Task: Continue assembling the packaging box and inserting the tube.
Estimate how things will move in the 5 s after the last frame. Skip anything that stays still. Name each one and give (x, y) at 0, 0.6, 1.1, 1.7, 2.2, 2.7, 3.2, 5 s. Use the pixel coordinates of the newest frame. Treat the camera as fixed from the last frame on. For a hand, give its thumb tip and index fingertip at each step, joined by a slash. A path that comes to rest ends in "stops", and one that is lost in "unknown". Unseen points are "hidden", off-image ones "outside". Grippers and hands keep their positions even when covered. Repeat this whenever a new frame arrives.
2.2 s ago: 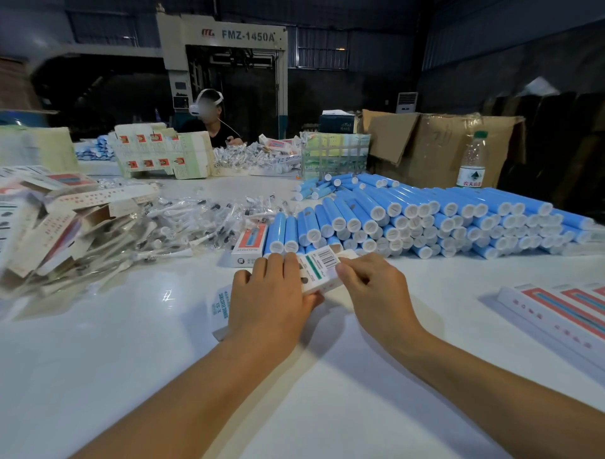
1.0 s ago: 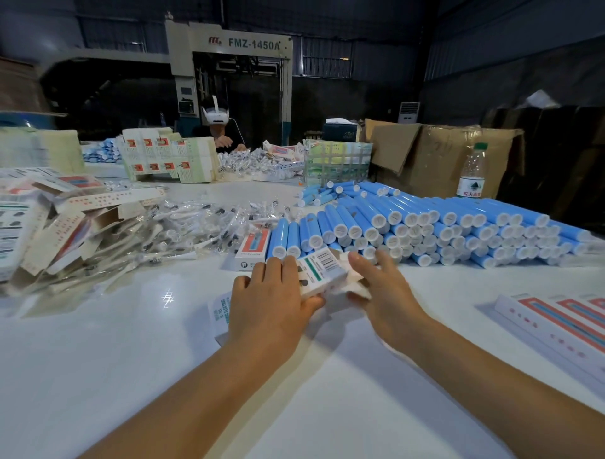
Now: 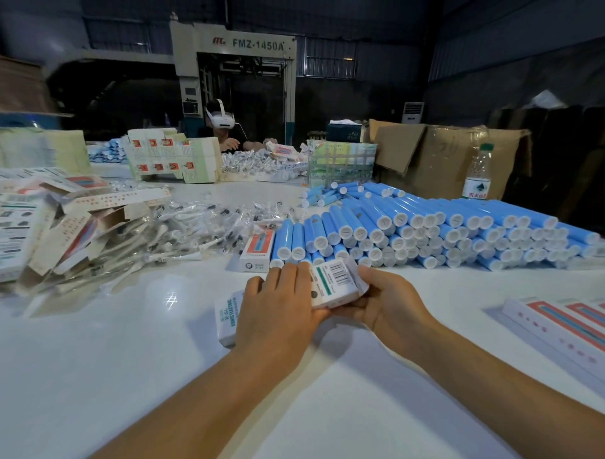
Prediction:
white printed toothbrush box: (288, 299) (291, 308) (285, 302) (281, 306) (277, 307) (287, 308) (321, 307) outside
left hand: (331, 295)/(305, 249) (325, 326)/(303, 277) (334, 296)/(311, 248) (335, 297)/(309, 254) (325, 295)/(304, 250) (333, 306)/(319, 265) (312, 342)/(309, 313) (313, 310)/(325, 315)
right hand: (352, 270)/(334, 278) (354, 298)/(336, 292) (350, 276)/(341, 287) (351, 283)/(353, 296) (344, 282)/(340, 286) (323, 303)/(317, 255) (323, 319)/(314, 268) (545, 307)/(537, 290)

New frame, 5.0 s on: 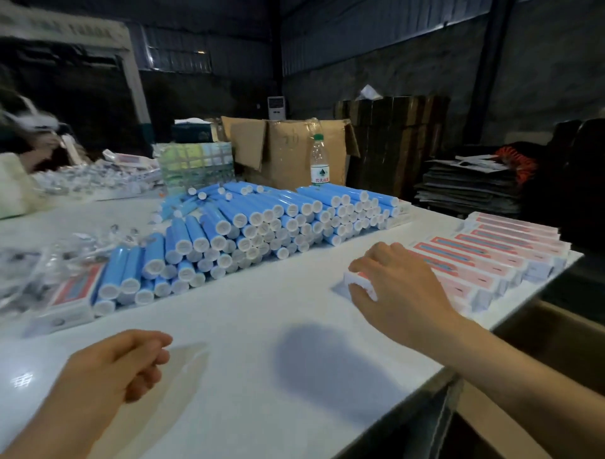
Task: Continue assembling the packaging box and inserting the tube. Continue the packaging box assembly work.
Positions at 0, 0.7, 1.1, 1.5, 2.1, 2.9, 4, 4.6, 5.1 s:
white printed toothbrush box: (406, 292) hidden hidden hidden hidden (359, 293) stops
white printed toothbrush box: hidden outside outside hidden hidden (101, 313) (113, 353) (116, 362) (126, 356)
left hand: (147, 350)/(163, 349) (178, 357)/(189, 364) unknown
right hand: (345, 275)/(343, 260) (178, 337)/(181, 342) unknown

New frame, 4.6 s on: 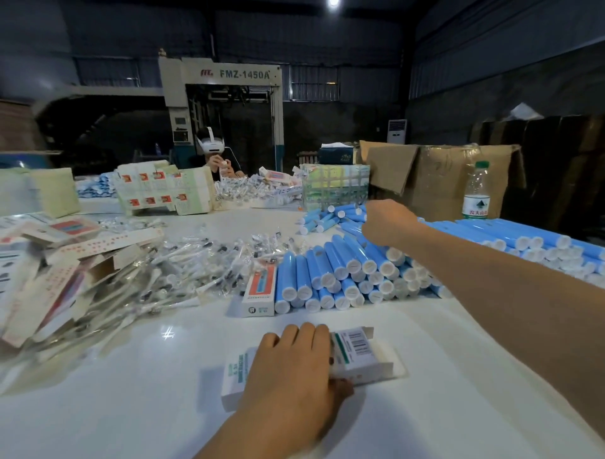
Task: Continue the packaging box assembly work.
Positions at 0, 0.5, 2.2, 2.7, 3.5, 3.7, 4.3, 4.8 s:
white printed toothbrush box: (307, 364) (314, 362) hidden hidden (310, 354) (310, 354) (303, 354) (297, 347)
brush head in clear wrapper: hidden hidden hidden hidden (406, 303) (388, 303) hidden hidden

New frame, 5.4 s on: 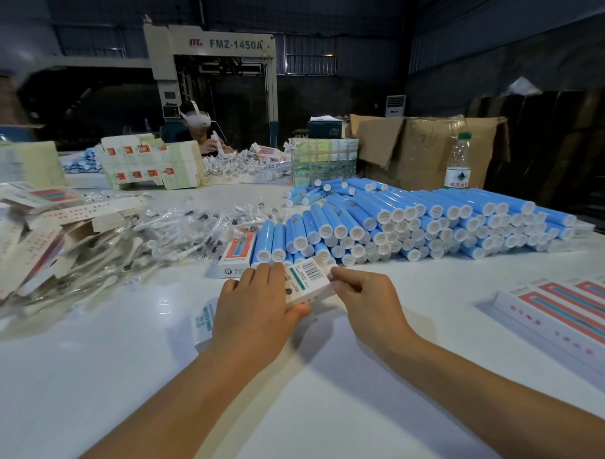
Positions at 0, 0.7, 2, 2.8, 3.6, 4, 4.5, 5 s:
white printed toothbrush box: (265, 299) (270, 306) (277, 307) (274, 304) (276, 302) (271, 301) (266, 301) (276, 268)
left hand: (310, 290)/(283, 252) (313, 294)/(290, 253) (320, 298)/(296, 253) (314, 321)/(286, 278) (307, 333)/(284, 283) (327, 297)/(294, 246) (319, 288)/(289, 246) (264, 216)/(279, 226)
right hand: (338, 283)/(330, 274) (335, 284)/(325, 265) (328, 283)/(326, 281) (333, 275)/(317, 276) (340, 279)/(316, 276) (330, 274)/(322, 254) (327, 275)/(332, 286) (305, 283)/(308, 242)

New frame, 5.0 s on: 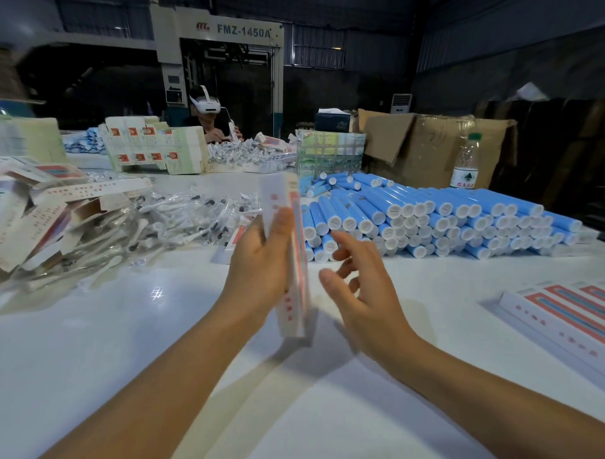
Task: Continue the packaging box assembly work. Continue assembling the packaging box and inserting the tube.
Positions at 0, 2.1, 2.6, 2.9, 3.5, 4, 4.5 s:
white printed toothbrush box: (286, 256) outside hidden hidden hidden hidden hidden
white printed toothbrush box: hidden hidden outside outside outside (129, 261) (280, 282)
left hand: (283, 201)/(295, 212) (296, 282)/(306, 290) (305, 285)/(313, 294) unknown
right hand: (319, 271)/(323, 230) (382, 269)/(377, 270) (329, 290)/(338, 304) unknown

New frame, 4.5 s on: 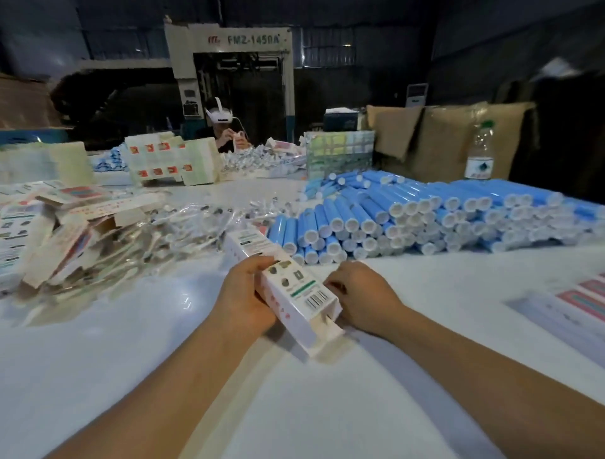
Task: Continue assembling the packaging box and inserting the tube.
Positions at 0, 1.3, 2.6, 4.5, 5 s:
white printed toothbrush box: (282, 287) (285, 310) (286, 310) hidden hidden
left hand: (283, 262)/(278, 250) (348, 318)/(330, 264) (349, 313)/(331, 276) unknown
right hand: (327, 289)/(333, 298) (345, 247)/(341, 264) (335, 179)/(352, 139) (196, 245)/(197, 246) (183, 241)/(177, 240)

